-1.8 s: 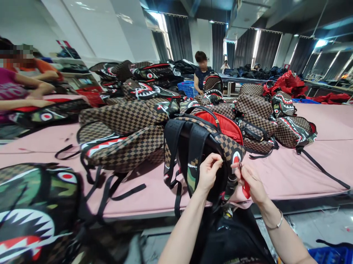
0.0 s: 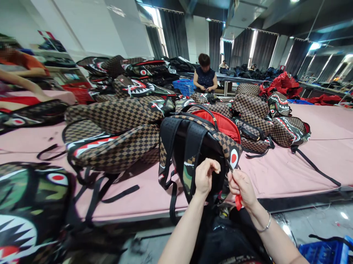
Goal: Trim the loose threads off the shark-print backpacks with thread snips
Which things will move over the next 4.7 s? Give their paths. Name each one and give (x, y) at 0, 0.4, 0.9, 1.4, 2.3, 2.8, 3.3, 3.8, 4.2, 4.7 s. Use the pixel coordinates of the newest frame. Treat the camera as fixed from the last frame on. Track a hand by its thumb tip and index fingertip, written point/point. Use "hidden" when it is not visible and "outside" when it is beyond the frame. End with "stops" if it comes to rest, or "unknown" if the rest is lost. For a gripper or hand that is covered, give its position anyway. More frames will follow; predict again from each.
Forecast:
checkered shark-print backpack with red lining: (200, 155) (200, 157) (201, 156) (200, 158) (199, 157) (202, 159) (206, 156) (186, 168) (181, 171) (183, 172)
red thread snips: (238, 200) (241, 206) (243, 205) (240, 203) (238, 202) (244, 197) (232, 160) (200, 209) (214, 197) (203, 169)
left hand: (210, 160)/(217, 168) (227, 164)/(226, 165) (223, 166)/(223, 166) (223, 168)/(223, 168) (222, 172)/(223, 176) (201, 155)/(201, 155) (206, 143)/(216, 130) (157, 163)/(157, 156) (167, 158)/(166, 165) (172, 158)/(173, 162)
right hand: (234, 171)/(230, 181) (233, 178)/(230, 188) (234, 174)/(230, 183) (232, 171)/(228, 180) (233, 173)/(228, 183) (240, 173)/(232, 178) (223, 164)/(228, 145) (207, 201)/(199, 182) (207, 203)/(203, 182) (199, 172)/(201, 169)

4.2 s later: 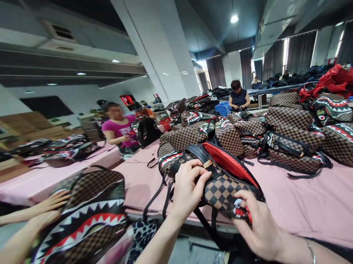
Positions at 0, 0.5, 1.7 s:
checkered shark-print backpack with red lining: (216, 183) (218, 185) (231, 180)
red thread snips: (243, 213) (233, 184) (254, 190)
right hand: (237, 217)/(233, 196) (230, 187)/(232, 184) (246, 190)/(251, 180)

